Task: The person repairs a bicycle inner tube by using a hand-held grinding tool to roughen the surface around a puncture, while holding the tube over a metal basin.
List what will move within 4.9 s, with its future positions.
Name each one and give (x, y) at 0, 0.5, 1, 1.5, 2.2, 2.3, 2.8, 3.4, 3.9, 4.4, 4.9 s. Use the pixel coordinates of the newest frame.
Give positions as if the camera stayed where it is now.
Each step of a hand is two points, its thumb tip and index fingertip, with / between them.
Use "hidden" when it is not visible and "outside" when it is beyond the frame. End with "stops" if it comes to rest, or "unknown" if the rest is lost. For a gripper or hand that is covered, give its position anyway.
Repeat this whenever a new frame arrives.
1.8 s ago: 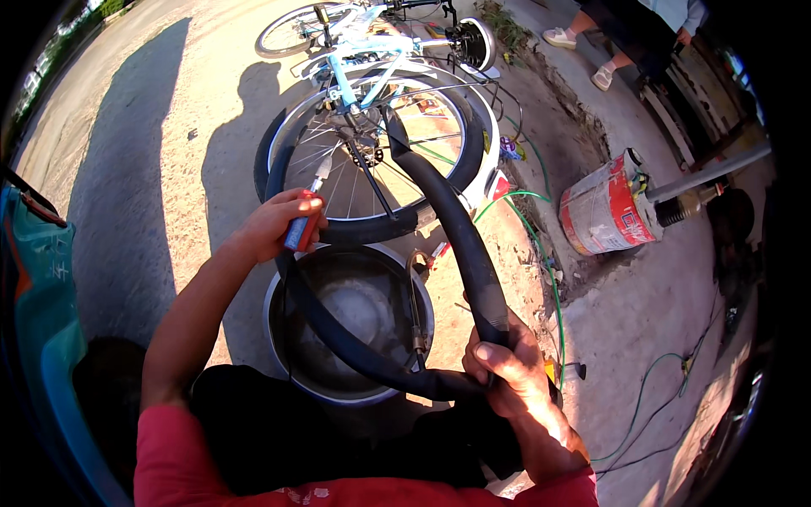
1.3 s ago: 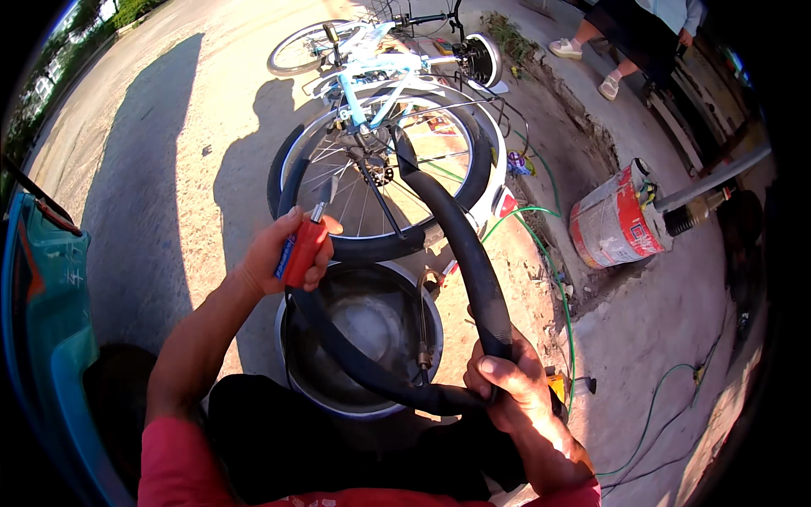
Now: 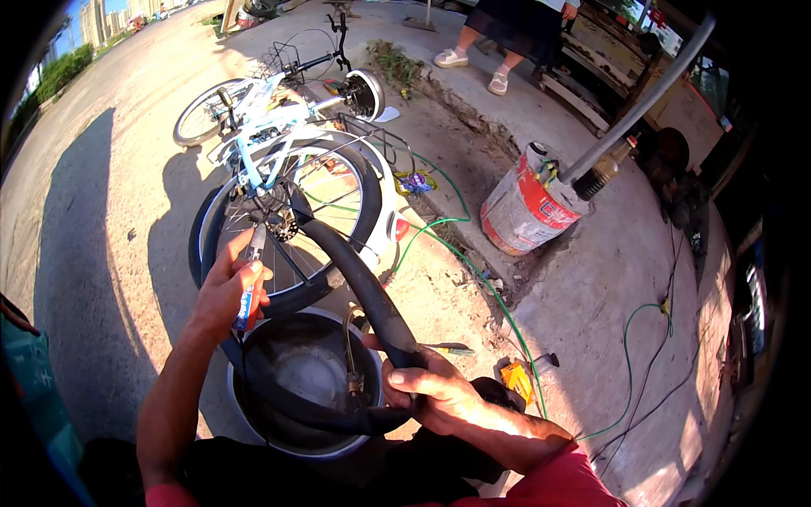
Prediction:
red hand-held rotary grinder: (250, 289) (288, 284) (278, 327) (273, 342) (285, 356) (284, 353) (282, 365) (288, 390) (295, 385) (298, 384) (304, 389)
black bicycle inner tube: (376, 304) (377, 305) (368, 301) (365, 303) (363, 303) (364, 301) (360, 310) (373, 319) (366, 321) stops
left hand: (258, 265)/(254, 233) (300, 306)/(299, 245) (289, 356)/(290, 300) (286, 358)/(288, 334) (299, 369)/(297, 350) (299, 365)/(297, 349) (297, 380)/(292, 350) (307, 423)/(308, 364) (314, 410)/(309, 359) (323, 413)/(309, 352) (326, 416)/(314, 362)
right hand: (394, 375)/(368, 342) (388, 370)/(369, 336) (381, 371)/(377, 348) (375, 376)/(374, 337) (370, 379)/(368, 339) (372, 377)/(369, 338) (370, 384)/(369, 343) (381, 397)/(380, 352) (375, 400)/(373, 351) stops

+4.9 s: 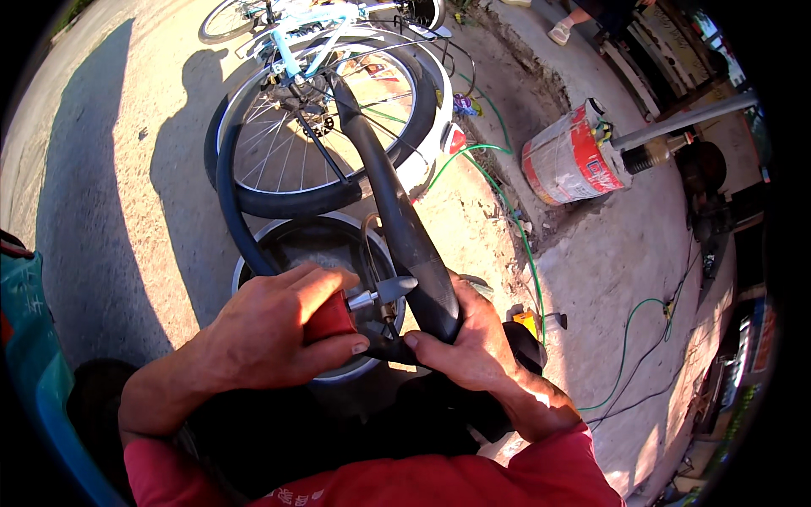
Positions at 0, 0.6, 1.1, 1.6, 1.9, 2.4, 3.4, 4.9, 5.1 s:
red hand-held rotary grinder: (332, 312) (327, 310) (318, 309) (326, 311) (327, 318) (335, 329) (329, 336) (320, 319) (321, 316)
left hand: (354, 347)/(348, 278) (351, 345)/(346, 280) (345, 345)/(335, 274) (347, 347)/(337, 280) (349, 347)/(337, 284) (350, 358)/(344, 294) (341, 367)/(338, 305) (341, 352)/(331, 286) (342, 349)/(331, 284)

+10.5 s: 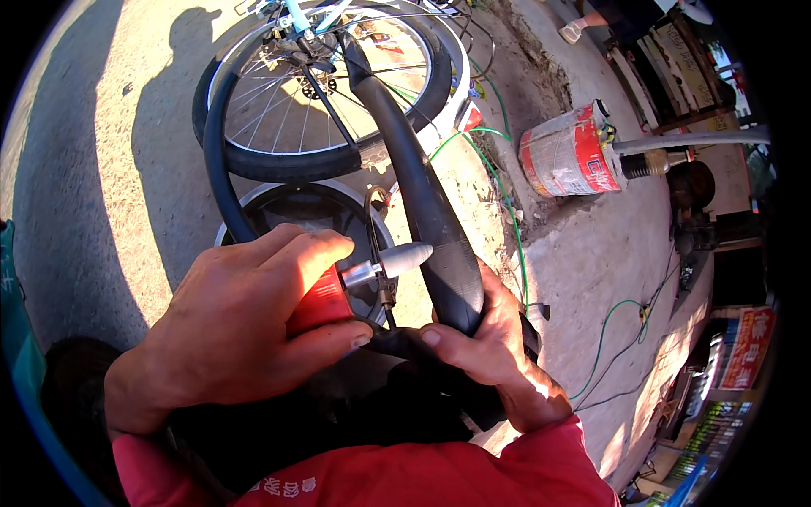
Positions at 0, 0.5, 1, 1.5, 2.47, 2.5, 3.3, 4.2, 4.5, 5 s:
red hand-held rotary grinder: (324, 295) (333, 303) (328, 299) (338, 298) (345, 310) (347, 317) (336, 299) (333, 309) (330, 305) (335, 312)
black bicycle inner tube: (428, 213) (418, 218) (418, 217) (414, 217) (417, 219) (417, 219) (417, 217) (402, 220) (400, 218) (403, 227)
left hand: (347, 334)/(340, 245) (349, 338)/(344, 262) (350, 341)/(346, 256) (355, 339)/(352, 258) (358, 346)/(363, 271) (358, 347)/(362, 269) (357, 349)/(356, 269) (348, 347)/(346, 271) (348, 350)/(347, 272) (348, 358)/(350, 284)
right hand: (423, 335)/(431, 251) (414, 335)/(424, 251) (412, 334)/(424, 248) (411, 338)/(420, 253) (412, 339)/(421, 250) (412, 339)/(421, 251) (412, 339)/(420, 250) (405, 332)/(431, 232) stops

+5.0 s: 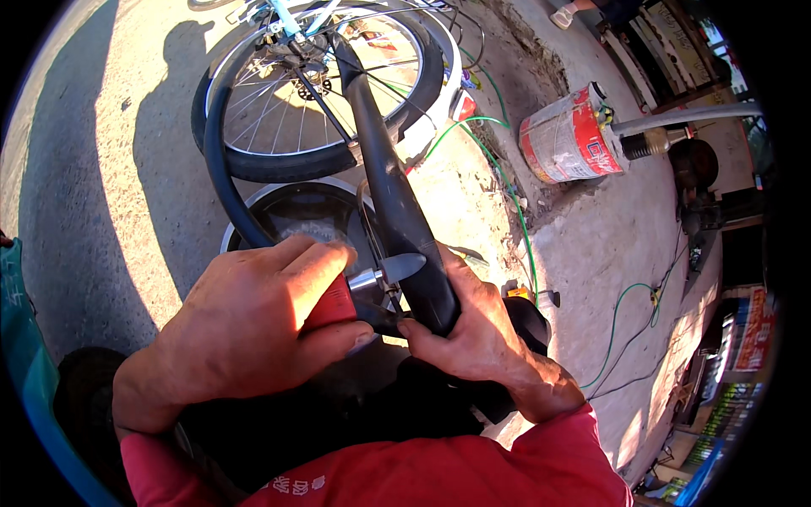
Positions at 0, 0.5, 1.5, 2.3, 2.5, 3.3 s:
red hand-held rotary grinder: (333, 299) (323, 306) (322, 264) (315, 256) (310, 251) (277, 237)
black bicycle inner tube: (399, 213) (381, 199) (398, 165) (409, 171) (411, 167) (438, 168)
left hand: (349, 345)/(347, 270) (348, 338)/(341, 260) (353, 303)/(334, 228) (352, 292)/(322, 213) (350, 287)/(319, 211) (318, 291)/(303, 209)
right hand: (407, 324)/(424, 222) (404, 321)/(415, 223) (416, 310)/(421, 233) (419, 302)/(426, 228) (421, 299)/(420, 243) (430, 284)/(423, 200)

